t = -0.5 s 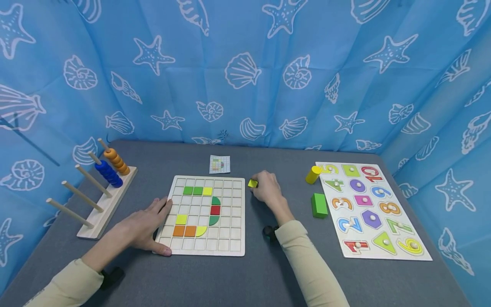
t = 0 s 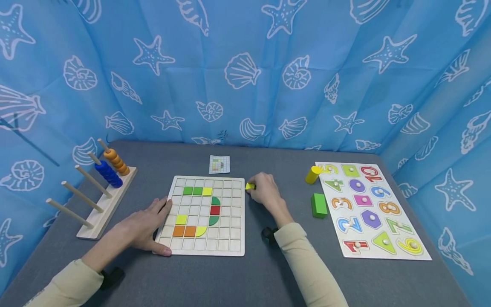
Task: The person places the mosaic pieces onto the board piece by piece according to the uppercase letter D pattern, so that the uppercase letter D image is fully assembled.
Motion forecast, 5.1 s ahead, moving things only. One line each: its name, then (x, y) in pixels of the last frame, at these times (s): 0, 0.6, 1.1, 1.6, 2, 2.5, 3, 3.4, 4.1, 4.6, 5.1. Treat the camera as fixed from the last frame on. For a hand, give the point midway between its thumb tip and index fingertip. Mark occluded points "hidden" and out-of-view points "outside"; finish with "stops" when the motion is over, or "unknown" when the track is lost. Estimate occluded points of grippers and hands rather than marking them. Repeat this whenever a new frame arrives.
yellow square mosaic tile: (250, 186) (225, 186) (194, 200) (184, 206) stops
right hand: (252, 185) (226, 188) (196, 201) (189, 208) (187, 208) (189, 207) (213, 192) (242, 187) (272, 189) (269, 191) (266, 190)

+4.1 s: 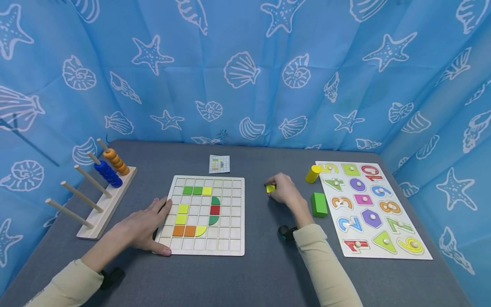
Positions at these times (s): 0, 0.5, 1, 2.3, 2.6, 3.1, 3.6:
yellow square mosaic tile: (271, 188) (266, 190) (262, 190) (202, 193) (188, 199) stops
right hand: (271, 189) (269, 191) (266, 189) (204, 195) (192, 200) stops

